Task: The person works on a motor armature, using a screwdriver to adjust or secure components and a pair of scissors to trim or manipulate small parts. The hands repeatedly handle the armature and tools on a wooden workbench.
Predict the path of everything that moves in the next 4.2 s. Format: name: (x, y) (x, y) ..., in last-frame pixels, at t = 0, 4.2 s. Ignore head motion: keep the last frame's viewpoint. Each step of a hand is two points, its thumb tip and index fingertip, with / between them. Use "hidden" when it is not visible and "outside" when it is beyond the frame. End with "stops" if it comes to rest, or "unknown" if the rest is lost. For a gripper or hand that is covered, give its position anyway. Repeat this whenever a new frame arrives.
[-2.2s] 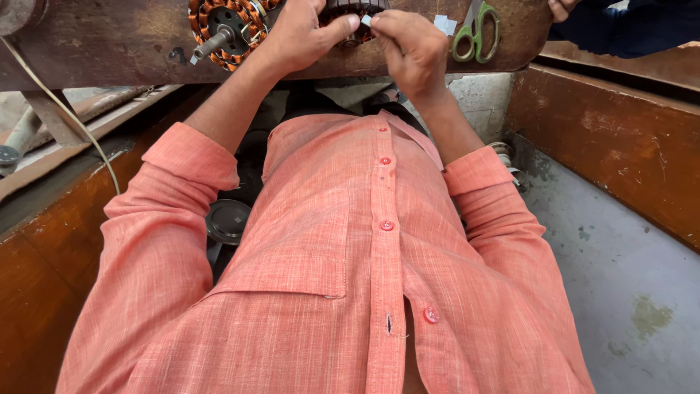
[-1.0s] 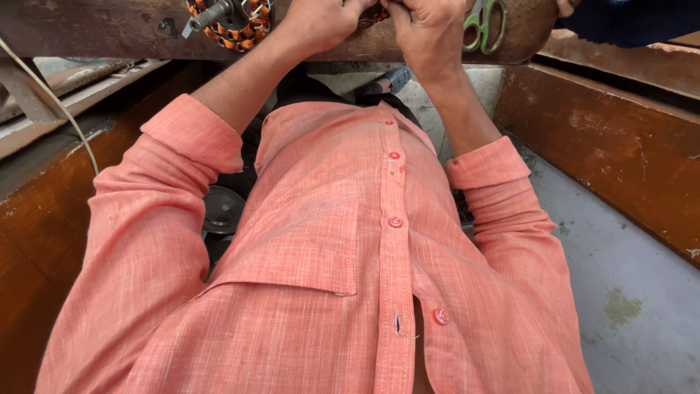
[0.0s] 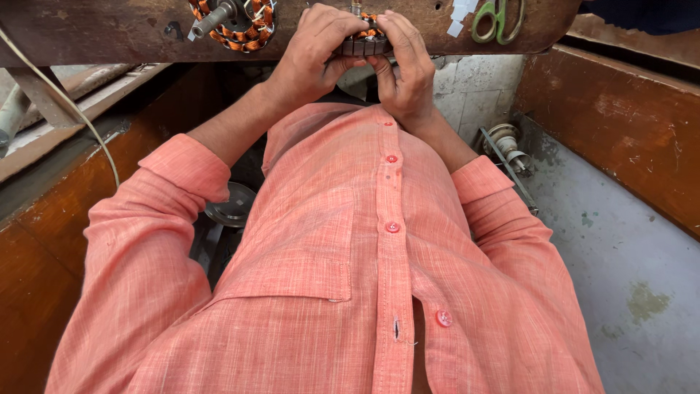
black motor armature with copper windings: (364, 36) (390, 11)
left hand: (365, 66)/(363, 27) (414, 24)/(409, 7)
right hand: (370, 51)/(381, 19) (440, 34)/(440, 27)

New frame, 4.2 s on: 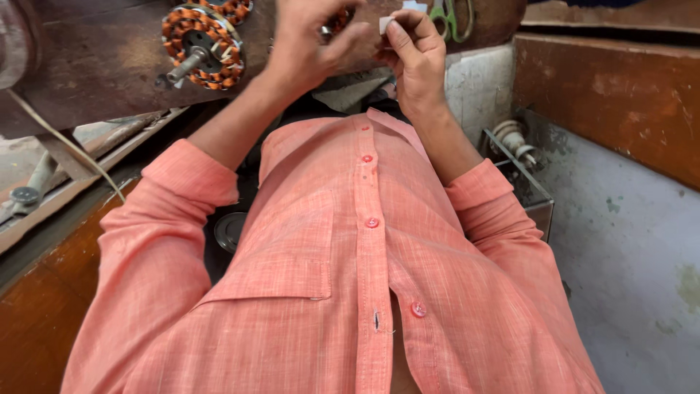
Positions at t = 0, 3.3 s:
black motor armature with copper windings: (334, 17) (309, 26)
right hand: (394, 33)/(392, 26) (331, 13)/(329, 5)

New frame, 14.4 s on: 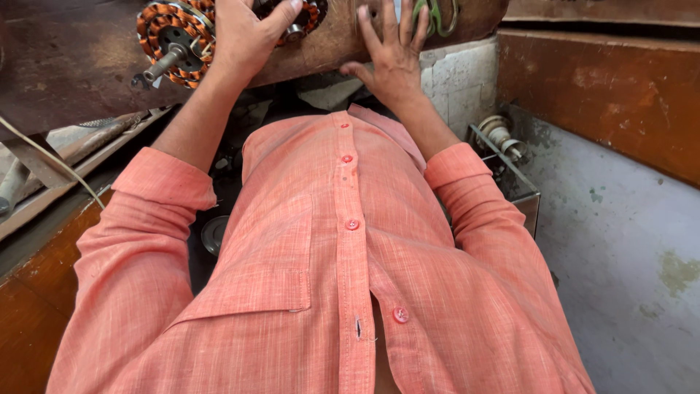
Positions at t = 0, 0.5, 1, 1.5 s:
small white insulation paper piece: hidden (334, 7) outside outside
right hand: (348, 66)/(367, 12) (350, 8)/outside (334, 0)/outside (325, 5)/outside

